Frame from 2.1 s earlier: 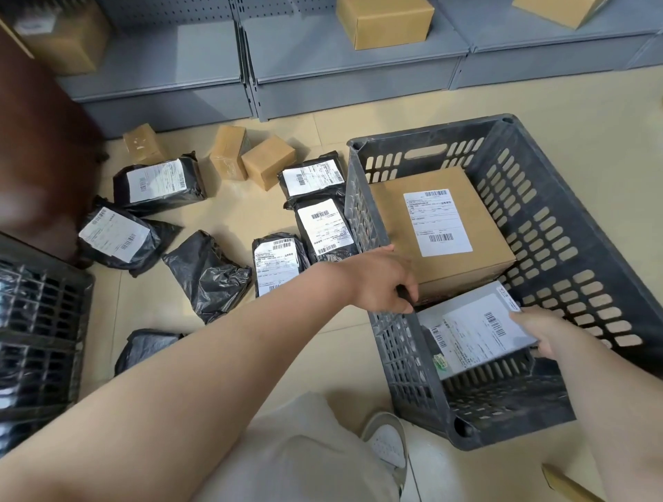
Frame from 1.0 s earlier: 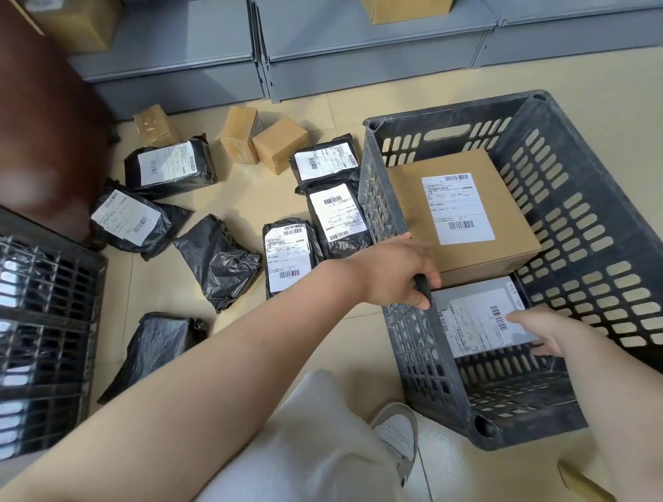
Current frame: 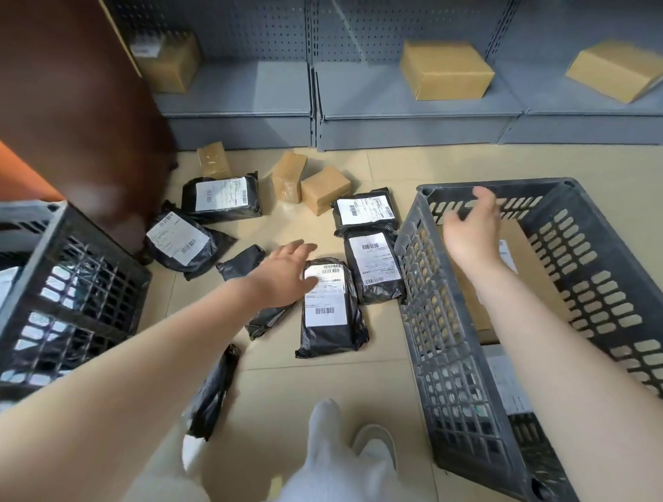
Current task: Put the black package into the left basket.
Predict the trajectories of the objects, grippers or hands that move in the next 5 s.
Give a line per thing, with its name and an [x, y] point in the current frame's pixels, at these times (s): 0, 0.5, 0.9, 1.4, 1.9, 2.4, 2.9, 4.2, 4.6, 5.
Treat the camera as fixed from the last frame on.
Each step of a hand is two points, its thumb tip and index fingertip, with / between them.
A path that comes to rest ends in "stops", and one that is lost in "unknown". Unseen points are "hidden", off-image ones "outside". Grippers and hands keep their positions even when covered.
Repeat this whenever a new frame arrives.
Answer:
black package with white label: [328, 307] [328, 307] [325, 303] [307, 307] [300, 271] [209, 219] [13, 221] outside outside outside
left hand: [311, 276]/[309, 241] [267, 290]/[261, 272] [290, 322]/[289, 310] [302, 316]/[292, 311] [283, 272]/[285, 263] [172, 211]/[182, 207] outside outside outside outside
right hand: [448, 212]/[472, 189] [345, 273]/[359, 257] [338, 309]/[350, 305] [321, 304]/[326, 310] [321, 275]/[319, 275] [226, 220]/[230, 229] [87, 226]/[94, 236] outside/[6, 321] stops

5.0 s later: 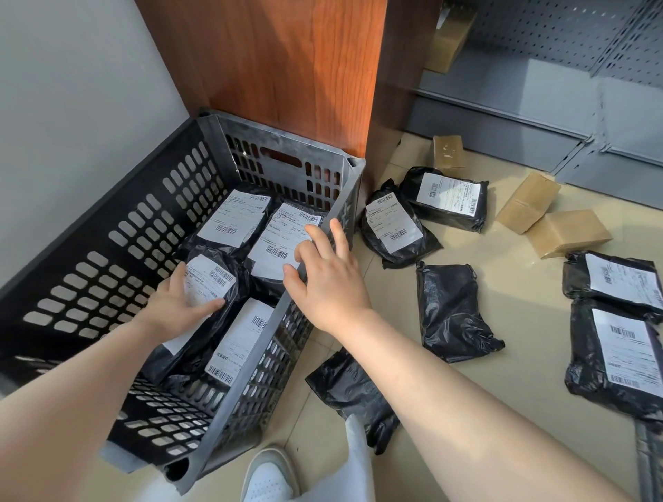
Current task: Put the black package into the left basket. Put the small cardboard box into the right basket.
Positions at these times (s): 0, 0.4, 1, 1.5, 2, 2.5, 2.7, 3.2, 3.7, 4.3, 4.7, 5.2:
black package with white label: [197, 305] [197, 307] [202, 304] [202, 292] stops
small cardboard box: [568, 233] [568, 233] [568, 233] [568, 233] [568, 233] [568, 233] [568, 233] [569, 233] [544, 245] [515, 262] [495, 239] [476, 237]
left hand: [222, 304]/[183, 266] [220, 308]/[185, 268] [229, 295]/[190, 259] [268, 204]/[249, 177] [400, 232]/[399, 198] [414, 255]/[407, 227] [423, 253]/[416, 227] [439, 262]/[435, 236] [431, 268]/[429, 244] [440, 270]/[436, 247] [479, 227]/[480, 237] [493, 250]/[465, 215]
right hand: [288, 265]/[300, 262] [289, 265]/[300, 262] [289, 264]/[300, 256] [344, 253]/[354, 226] [490, 226]/[500, 214] [536, 244]/[550, 238] [539, 243]/[553, 239] [554, 251]/[572, 233] [529, 249]/[545, 238] [514, 249]/[539, 237] [526, 236]/[533, 222] [507, 238]/[502, 232]

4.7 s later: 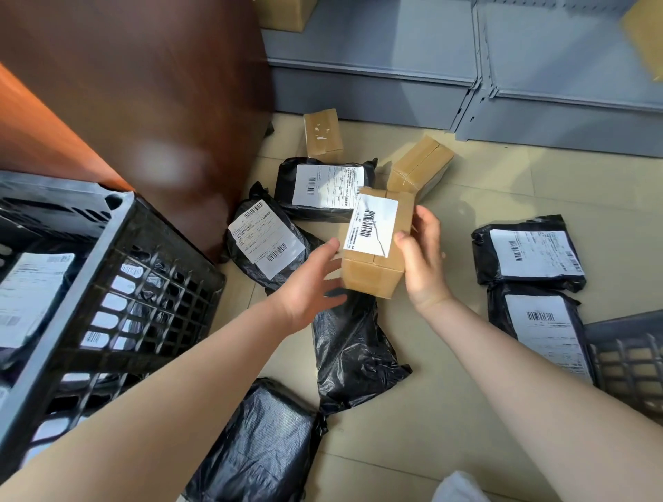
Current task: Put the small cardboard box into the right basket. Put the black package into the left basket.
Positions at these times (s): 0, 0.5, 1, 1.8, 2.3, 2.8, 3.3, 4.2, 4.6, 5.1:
small cardboard box: [376, 241] [345, 251] [362, 243] outside outside outside outside outside outside hidden
left hand: [338, 241]/[352, 246] [348, 276]/[315, 230] [340, 273]/[307, 214] outside outside outside outside outside [505, 401]/[523, 354] [361, 380]/[372, 343]
right hand: [398, 239]/[410, 214] [374, 248]/[374, 236] [391, 241]/[396, 246] outside outside outside outside outside outside [589, 398]/[584, 358]

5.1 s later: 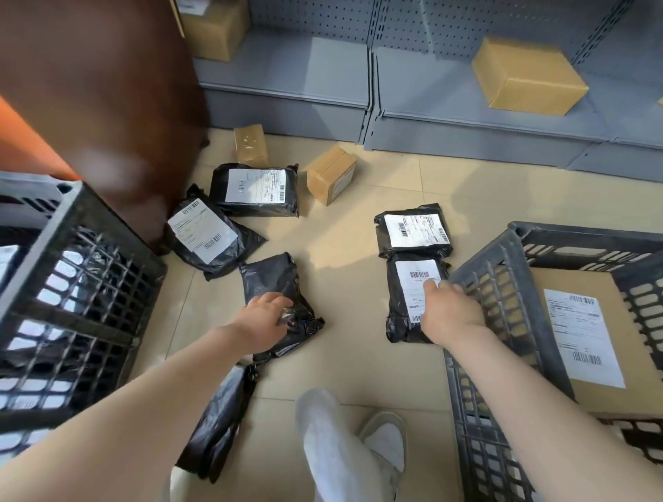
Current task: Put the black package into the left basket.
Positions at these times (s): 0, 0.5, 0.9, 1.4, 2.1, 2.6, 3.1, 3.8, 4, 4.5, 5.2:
black package with white label: [416, 295] [412, 298] [391, 312] [382, 306] [333, 246] [221, 204] [11, 224] outside outside outside outside
left hand: [279, 325]/[289, 300] [271, 329]/[283, 302] [277, 333]/[289, 304] [291, 328]/[300, 304] [302, 252]/[292, 256] [188, 218]/[181, 214] outside outside outside outside outside/[2, 350]
right hand: [429, 313]/[429, 289] [402, 338]/[408, 318] [395, 340]/[423, 321] [384, 328]/[386, 325] [341, 280]/[343, 274] [226, 237]/[225, 226] [49, 249]/[81, 254] outside outside outside outside

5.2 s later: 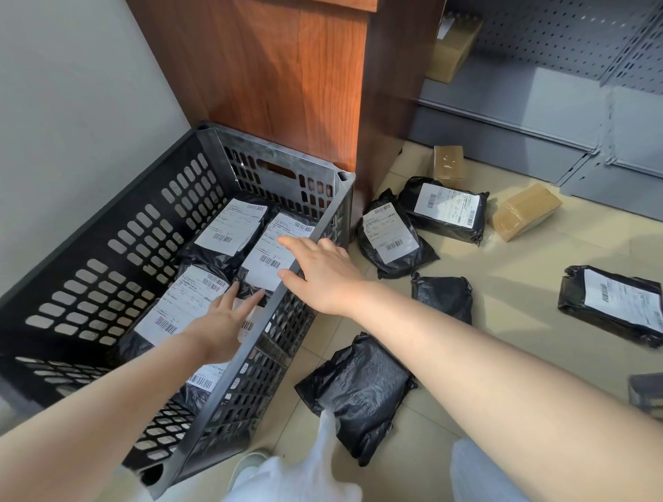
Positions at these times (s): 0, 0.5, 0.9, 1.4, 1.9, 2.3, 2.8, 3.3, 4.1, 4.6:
black package with white label: [218, 357] [217, 361] [225, 336] stops
crinkled black package: [443, 298] [443, 298] [443, 298] [443, 298] [443, 298] [499, 314] [496, 308] [479, 299] [462, 297] [471, 240]
left hand: [231, 339]/[260, 285] [228, 343]/[262, 289] [252, 301]/[249, 266] [337, 229]/[336, 215] [365, 300]/[370, 273] [371, 345]/[375, 320] [417, 350]/[410, 305] [396, 327]/[405, 292] [392, 268]/[379, 263] [422, 255]/[393, 238]
right hand: [281, 266]/[279, 236] [281, 266]/[279, 235] [327, 245]/[324, 213] [399, 237]/[405, 222] [445, 295]/[453, 283] [455, 327]/[470, 334] [453, 328]/[452, 326] [443, 309]/[430, 302] [430, 314]/[423, 296] [433, 244]/[423, 241]

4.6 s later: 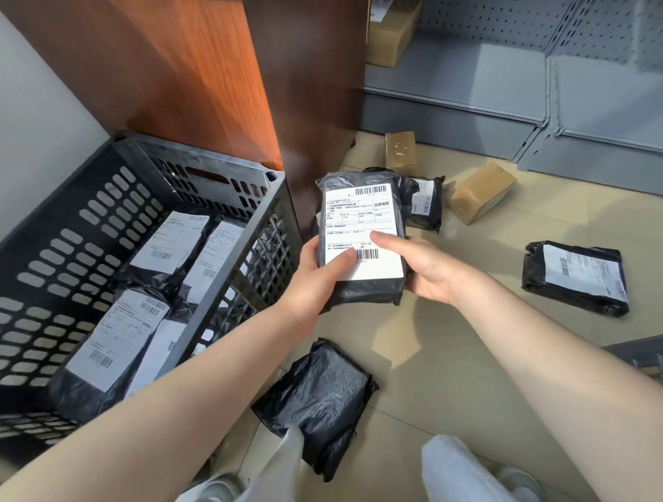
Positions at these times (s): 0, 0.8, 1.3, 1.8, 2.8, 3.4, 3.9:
crinkled black package: [360, 238] [223, 215] [172, 252] [205, 252] [212, 251] stops
left hand: [355, 253]/[330, 237] [171, 227]/[185, 219] [135, 261]/[143, 257] [189, 259]/[196, 265] [206, 219]/[208, 202] [292, 266]/[297, 231] [322, 361]/[312, 327]
right hand: [368, 239]/[360, 238] [284, 213]/[286, 234] [243, 259]/[226, 240] [251, 271]/[226, 244] [266, 264]/[233, 227] [328, 256]/[319, 217] [358, 345]/[360, 316]

